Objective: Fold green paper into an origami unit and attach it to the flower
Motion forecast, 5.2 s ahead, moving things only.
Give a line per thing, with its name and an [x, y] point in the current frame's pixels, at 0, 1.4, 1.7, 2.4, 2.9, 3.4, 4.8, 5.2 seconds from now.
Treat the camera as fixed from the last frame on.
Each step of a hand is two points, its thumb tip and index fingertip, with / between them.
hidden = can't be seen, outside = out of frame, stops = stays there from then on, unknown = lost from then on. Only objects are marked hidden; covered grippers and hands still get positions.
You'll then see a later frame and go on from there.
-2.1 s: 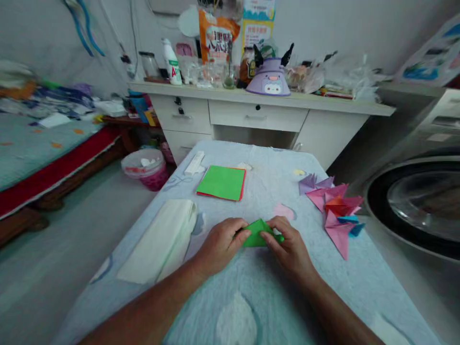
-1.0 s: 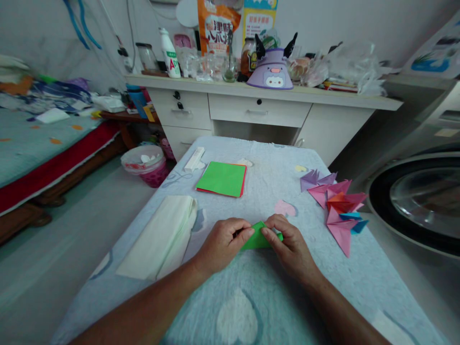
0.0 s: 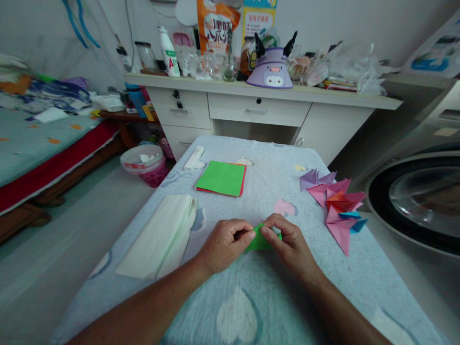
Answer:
green origami paper sheet: [259, 239] [248, 235] [250, 229] [247, 227] [250, 224] [250, 229] [249, 221] [249, 227]
left hand: [254, 233]/[254, 243] [241, 217]/[239, 225] [241, 217]/[240, 219] [241, 215]/[239, 217] [241, 215]/[240, 217] [241, 215]/[239, 217] [240, 215]/[239, 216] [239, 215]/[240, 213]
right hand: [262, 228]/[261, 237] [261, 228]/[264, 235] [266, 226]/[263, 223] [254, 244]/[247, 244] [238, 270]/[235, 246] [270, 265]/[264, 244] [236, 267]/[237, 233] [241, 281]/[240, 248]

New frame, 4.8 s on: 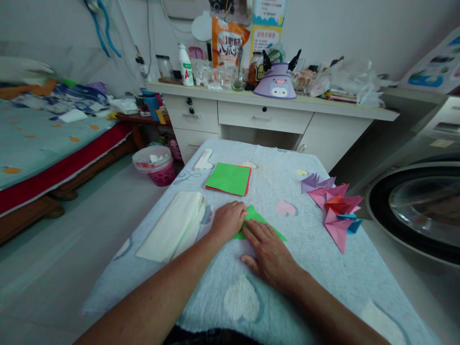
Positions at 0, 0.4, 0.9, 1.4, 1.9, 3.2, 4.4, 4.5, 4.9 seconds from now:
green origami paper sheet: [253, 218] [253, 223] [254, 224] [250, 225] [250, 224] [253, 225] [261, 225] [258, 224] [256, 224]
left hand: [244, 213]/[244, 214] [243, 213]/[244, 211] [248, 243]/[249, 241] [224, 261]/[224, 240] [229, 256]/[230, 242] [223, 247]/[226, 226] [246, 213]/[241, 202] [244, 214]/[240, 204] [242, 225]/[243, 213]
right hand: [240, 258]/[241, 228] [245, 270]/[244, 242] [249, 266]/[247, 244] [252, 264]/[248, 242] [246, 265]/[242, 238] [297, 250]/[293, 244] [295, 209]/[293, 204] [288, 214]/[287, 208] [270, 229]/[260, 220]

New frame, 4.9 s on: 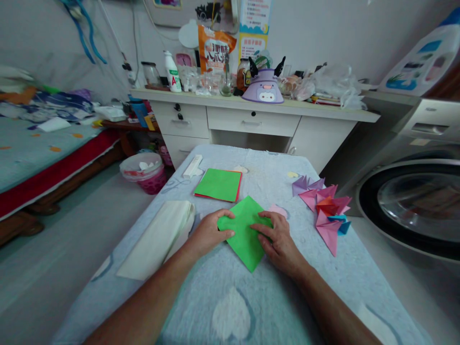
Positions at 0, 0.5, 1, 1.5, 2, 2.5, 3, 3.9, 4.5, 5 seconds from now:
left hand: [233, 232]/[234, 220] [233, 231]/[233, 218] [232, 230]/[232, 217] [230, 228]/[231, 217] [231, 230]/[232, 216] [234, 229]/[235, 213] [234, 228]/[237, 218] [238, 230]/[243, 220] [237, 227]/[239, 210] [235, 226]/[239, 222]
right hand: [261, 235]/[251, 226] [256, 237]/[247, 225] [273, 224]/[274, 211] [274, 233]/[272, 215] [276, 230]/[270, 227] [271, 229]/[267, 229] [266, 229]/[262, 228] [264, 236]/[254, 231] stops

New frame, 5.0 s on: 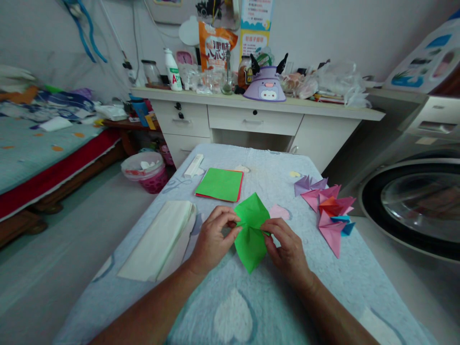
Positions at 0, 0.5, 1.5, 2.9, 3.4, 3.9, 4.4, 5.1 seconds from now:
green origami paper sheet: [250, 229] [251, 235] [252, 244] [255, 235] [256, 233] [255, 236] [251, 237] [248, 235]
left hand: [237, 227]/[241, 223] [242, 231]/[246, 231] [247, 238]/[253, 241] [247, 237]/[255, 235] [245, 239]/[256, 233] [243, 241]/[250, 220] [240, 245]/[251, 236] [234, 241]/[248, 234]
right hand: [267, 235]/[259, 231] [264, 237]/[256, 233] [256, 241]/[250, 238] [263, 232]/[257, 233] [263, 233]/[259, 233] [264, 234]/[259, 233] [261, 243]/[252, 240] [258, 247]/[249, 240]

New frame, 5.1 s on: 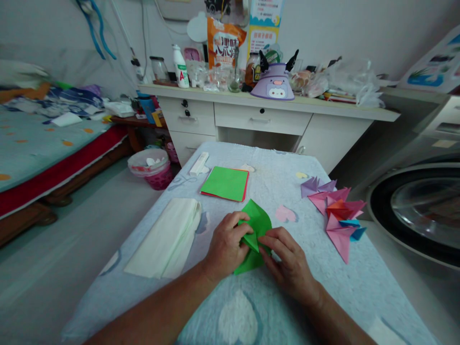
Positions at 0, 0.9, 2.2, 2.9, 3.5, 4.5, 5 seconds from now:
green origami paper sheet: [254, 236] [257, 239] [259, 236] [261, 232] [263, 234] [262, 238] [258, 237]
left hand: [239, 241]/[254, 235] [246, 239]/[256, 238] [249, 233]/[255, 227] [250, 231]/[251, 233] [248, 240]/[258, 240] [251, 242]/[261, 242] [246, 234]/[255, 232]
right hand: [264, 249]/[256, 241] [271, 243]/[265, 235] [269, 236]/[288, 206] [266, 234]/[261, 226] [262, 234]/[263, 229] [265, 242]/[261, 234] [273, 241]/[273, 218]

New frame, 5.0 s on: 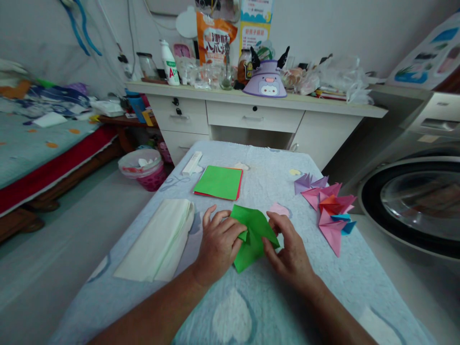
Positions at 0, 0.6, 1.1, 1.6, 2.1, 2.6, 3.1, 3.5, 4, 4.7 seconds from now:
green origami paper sheet: [252, 235] [249, 232] [250, 235] [250, 237] [251, 235] [244, 238] [244, 230] [247, 227] [251, 223] [252, 222]
left hand: [239, 233]/[248, 231] [240, 229]/[245, 229] [246, 233]/[252, 232] [250, 239]/[255, 236] [250, 236]/[255, 238] [246, 224]/[245, 226] [243, 221]/[243, 226] [246, 220]/[245, 227] [234, 211]/[236, 198] [250, 226]/[244, 211]
right hand: [267, 239]/[266, 216] [267, 235]/[262, 236] [263, 241]/[256, 238] [261, 241]/[255, 240] [259, 239]/[253, 239] [267, 235]/[266, 211] [248, 246]/[247, 224] [248, 240]/[246, 227] [254, 234]/[250, 222] [261, 226]/[264, 227]

